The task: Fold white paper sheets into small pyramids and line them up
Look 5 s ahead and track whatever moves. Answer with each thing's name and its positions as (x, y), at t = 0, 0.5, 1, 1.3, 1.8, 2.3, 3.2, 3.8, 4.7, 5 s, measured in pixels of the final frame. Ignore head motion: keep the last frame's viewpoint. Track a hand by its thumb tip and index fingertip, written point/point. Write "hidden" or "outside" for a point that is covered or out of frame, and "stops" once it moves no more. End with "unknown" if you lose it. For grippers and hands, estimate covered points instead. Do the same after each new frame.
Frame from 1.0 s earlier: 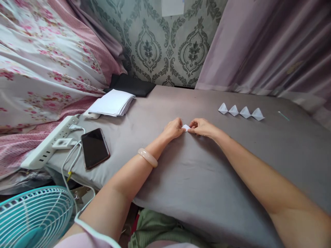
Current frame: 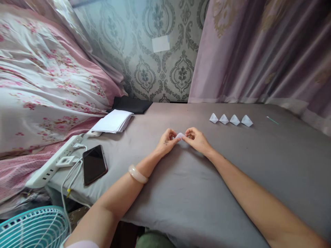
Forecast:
small folded white paper: (180, 136) (180, 133) (182, 136) (179, 131) (179, 131) (177, 134) (185, 142) (183, 143) (180, 138) (179, 138)
left hand: (181, 138)/(176, 136) (183, 137)/(178, 139) (184, 138)/(182, 140) (180, 134)/(178, 136) (178, 134)/(177, 133) (179, 135)/(179, 133) (183, 139)/(180, 145) (184, 144)/(180, 145) (182, 138)/(183, 136) (179, 134)/(179, 133)
right hand: (182, 137)/(186, 134) (182, 134)/(179, 134) (182, 136)/(181, 137) (182, 136)/(181, 141) (184, 137)/(182, 128) (181, 139)/(178, 134) (187, 143)/(185, 146) (186, 144)/(184, 147) (179, 139)/(180, 140) (180, 136)/(180, 135)

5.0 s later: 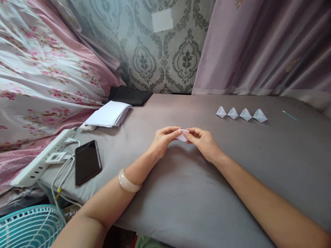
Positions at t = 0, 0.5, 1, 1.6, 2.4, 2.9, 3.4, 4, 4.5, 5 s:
small folded white paper: (183, 136) (183, 136) (185, 136) (185, 133) (188, 146) stops
left hand: (182, 131)/(182, 130) (182, 131)/(180, 133) (184, 136)/(183, 135) (184, 138)/(183, 138) (186, 145)/(184, 145) (184, 144)/(184, 145) (182, 149)/(188, 148) (186, 148)/(185, 151) (186, 146)/(186, 150) (183, 144)/(185, 147)
right hand: (184, 133)/(183, 132) (186, 129)/(183, 134) (185, 135)/(186, 137) (184, 131)/(182, 133) (186, 143)/(189, 149) (189, 142)/(187, 140) (190, 144)/(187, 145) (191, 151)/(187, 150) (189, 150)/(187, 150) (192, 147)/(188, 149)

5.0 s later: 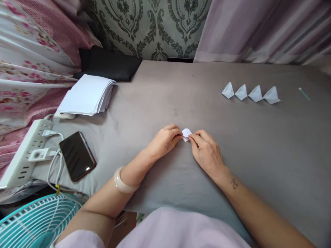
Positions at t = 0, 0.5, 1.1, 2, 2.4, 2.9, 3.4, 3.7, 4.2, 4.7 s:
left hand: (183, 135)/(184, 137) (181, 134)/(183, 137) (181, 134)/(181, 136) (181, 136)/(179, 131) (179, 130)/(177, 129) (173, 122)/(173, 125) (173, 122)/(172, 124) (172, 123)/(172, 125) (174, 124)/(174, 125) (176, 123)/(175, 124)
right hand: (192, 139)/(188, 139) (192, 136)/(190, 137) (189, 134)/(194, 141) (191, 126)/(191, 125) (184, 134)/(187, 128) (182, 135)/(186, 128) (183, 136)/(185, 130) (185, 138)/(185, 130) (187, 135)/(185, 128) (186, 139)/(184, 135)

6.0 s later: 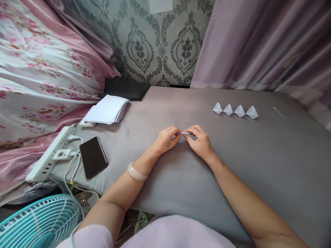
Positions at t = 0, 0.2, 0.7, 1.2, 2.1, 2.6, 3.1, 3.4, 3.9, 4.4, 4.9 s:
right hand: (185, 134)/(184, 133) (189, 134)/(185, 134) (187, 136)/(185, 138) (187, 138)/(185, 139) (186, 135)/(187, 139) (185, 140)/(189, 136) (180, 132)/(188, 129) (185, 139)/(191, 138) (186, 137)/(189, 139) (189, 137)/(191, 144) (190, 134)/(189, 144)

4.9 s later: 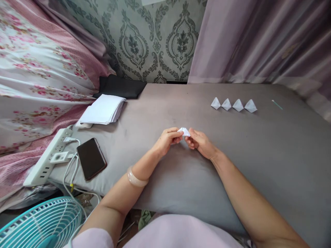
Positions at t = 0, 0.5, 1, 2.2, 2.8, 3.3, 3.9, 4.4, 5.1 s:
small folded white paper: (184, 132) (183, 132) (183, 135) (183, 135) (183, 133) (184, 134) (177, 126) (178, 128) (179, 132)
left hand: (185, 133)/(180, 138) (184, 133)/(184, 133) (175, 140)/(182, 132) (179, 133)/(178, 133) (175, 133)/(179, 133) (179, 132)/(180, 131) (175, 131)/(175, 122) (174, 127)/(173, 120) (177, 126)/(179, 125)
right hand: (188, 131)/(188, 141) (187, 135)/(184, 135) (187, 138)/(184, 134) (190, 133)/(188, 133) (194, 135)/(187, 135) (191, 142)/(185, 141) (183, 144)/(177, 131) (184, 144)/(176, 134) (184, 144)/(177, 141)

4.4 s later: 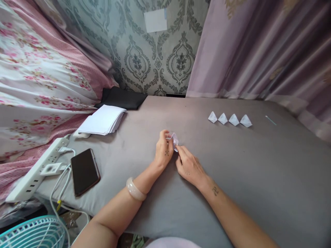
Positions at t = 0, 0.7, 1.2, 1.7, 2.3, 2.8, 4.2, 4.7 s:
small folded white paper: (175, 141) (176, 145) (180, 147) (182, 148) (184, 144) (183, 144) (176, 141) (176, 142)
left hand: (171, 140)/(170, 133) (175, 139)/(177, 138) (177, 142)/(179, 139) (180, 142)/(181, 143) (184, 146)/(183, 143) (180, 147)/(181, 144) (176, 140)/(176, 141) (174, 143)/(175, 138)
right hand: (181, 158)/(174, 147) (181, 158)/(174, 154) (184, 149)/(184, 148) (184, 148)/(182, 153) (186, 146)/(185, 152) (184, 146)/(183, 152) (181, 150)/(178, 146) (180, 152)/(176, 152)

